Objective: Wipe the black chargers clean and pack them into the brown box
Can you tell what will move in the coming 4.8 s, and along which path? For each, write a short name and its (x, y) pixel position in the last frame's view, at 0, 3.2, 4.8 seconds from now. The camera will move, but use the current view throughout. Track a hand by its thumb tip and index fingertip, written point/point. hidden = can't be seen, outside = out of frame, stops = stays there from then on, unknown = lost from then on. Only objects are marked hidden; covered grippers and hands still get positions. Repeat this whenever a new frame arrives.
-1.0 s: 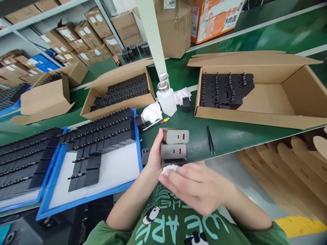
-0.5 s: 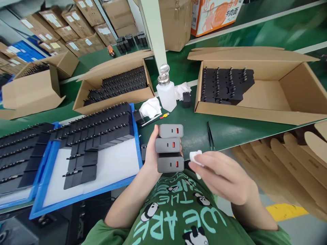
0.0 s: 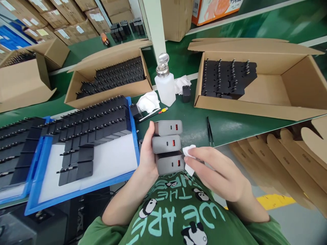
stack of three black chargers: (168, 146) (156, 157) (162, 157)
white wiping cloth: (190, 158) (183, 134) (183, 134)
black tweezers: (210, 132) (238, 167) (249, 189)
left hand: (152, 120)/(173, 129) (138, 130)/(162, 136) (141, 131)/(163, 131)
right hand: (199, 165)/(186, 165) (217, 168)/(231, 158) (207, 183)/(211, 183)

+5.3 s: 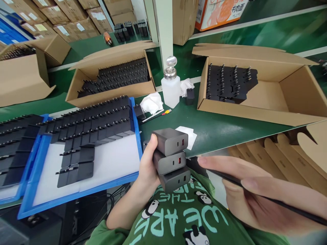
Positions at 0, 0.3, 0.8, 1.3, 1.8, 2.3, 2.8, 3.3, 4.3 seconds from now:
stack of three black chargers: (172, 159) (170, 147) (177, 148) (175, 147) (195, 137) (198, 145) (198, 143) stops
white wiping cloth: (187, 137) (187, 137) (187, 137) (194, 157) (238, 130) (223, 124) stops
black tweezers: (219, 163) (206, 154) (192, 145) (205, 172) (245, 138) (245, 133) (241, 136) (235, 139) (237, 144)
left hand: (154, 134)/(170, 134) (167, 131)/(170, 128) (177, 135)/(176, 128) (163, 121)/(172, 129) (207, 135)/(196, 123) (207, 153)/(200, 130) (207, 147)/(202, 134) stops

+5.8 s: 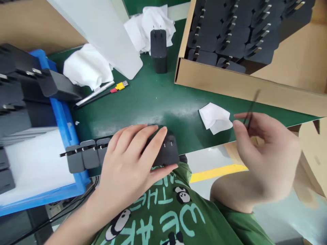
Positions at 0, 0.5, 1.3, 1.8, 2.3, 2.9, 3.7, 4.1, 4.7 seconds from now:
stack of three black chargers: (162, 150) (162, 152) (163, 148) (145, 160) (150, 151) (136, 202) (229, 199) (238, 164) outside
stack of three black chargers: (89, 155) (89, 155) (89, 155) (89, 155) (112, 152) hidden hidden hidden hidden
white wiping cloth: (215, 118) (215, 118) (202, 137) (220, 128) stops
black tweezers: (251, 111) (213, 108) (211, 105) stops
left hand: (171, 159)/(163, 131) (172, 167)/(161, 133) (176, 158)/(165, 134) (107, 175)/(70, 139) (126, 159)/(112, 136) unknown
right hand: (234, 125)/(233, 120) (214, 126)/(205, 121) (204, 149)/(185, 143) (143, 178)/(152, 136) (135, 153)/(143, 140) unknown

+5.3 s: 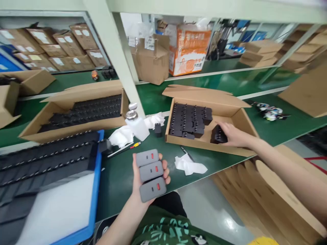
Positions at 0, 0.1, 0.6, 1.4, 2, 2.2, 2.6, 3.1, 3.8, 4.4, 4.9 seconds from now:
stack of three black chargers: (220, 134) (215, 133) (206, 130) (206, 130) (206, 130) (206, 130) (206, 130) (206, 130) (206, 130) hidden hidden
stack of three black chargers: (151, 175) (153, 173) (167, 168) (234, 119) (216, 116) (216, 115) (208, 115) (214, 114) stops
left hand: (139, 152)/(159, 159) (139, 151)/(161, 159) (149, 147)/(169, 154) (218, 131)/(212, 126) (203, 134)/(201, 125) (201, 133)/(199, 125) (188, 126)/(186, 121) (196, 133)/(201, 124) (196, 132)/(201, 129) (202, 134)/(200, 138) (213, 140)/(210, 142)
right hand: (216, 143)/(213, 123) (212, 141)/(209, 121) (199, 164)/(200, 121) (229, 132)/(234, 110) (216, 117)/(215, 115) (214, 114)/(214, 110) (206, 115)/(206, 110) (195, 117)/(195, 108) (214, 116)/(205, 122) (208, 122)/(204, 124) (217, 137)/(212, 128)

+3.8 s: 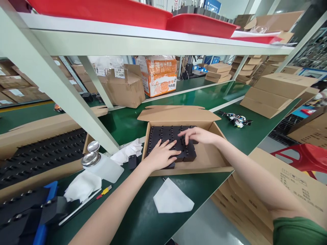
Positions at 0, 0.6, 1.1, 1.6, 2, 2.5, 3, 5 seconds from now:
left hand: (175, 157)/(180, 153) (181, 160)/(181, 164) (193, 166)/(191, 166) (196, 171)/(196, 167) (197, 171)/(195, 164) outside/(178, 231) outside outside
right hand: (190, 137)/(183, 144) (185, 144)/(182, 147) (197, 159)/(191, 150) (185, 151)/(181, 148) (177, 145)/(178, 142) (180, 148)/(182, 144) (187, 160)/(184, 150) unknown

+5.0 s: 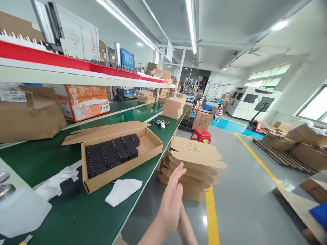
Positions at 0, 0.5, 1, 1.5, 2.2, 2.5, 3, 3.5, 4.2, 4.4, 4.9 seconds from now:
white wiping cloth: (123, 191) (123, 191) (123, 191) (123, 191) (123, 191) (123, 191) (123, 191) (115, 195) (111, 218) (109, 227) (72, 190)

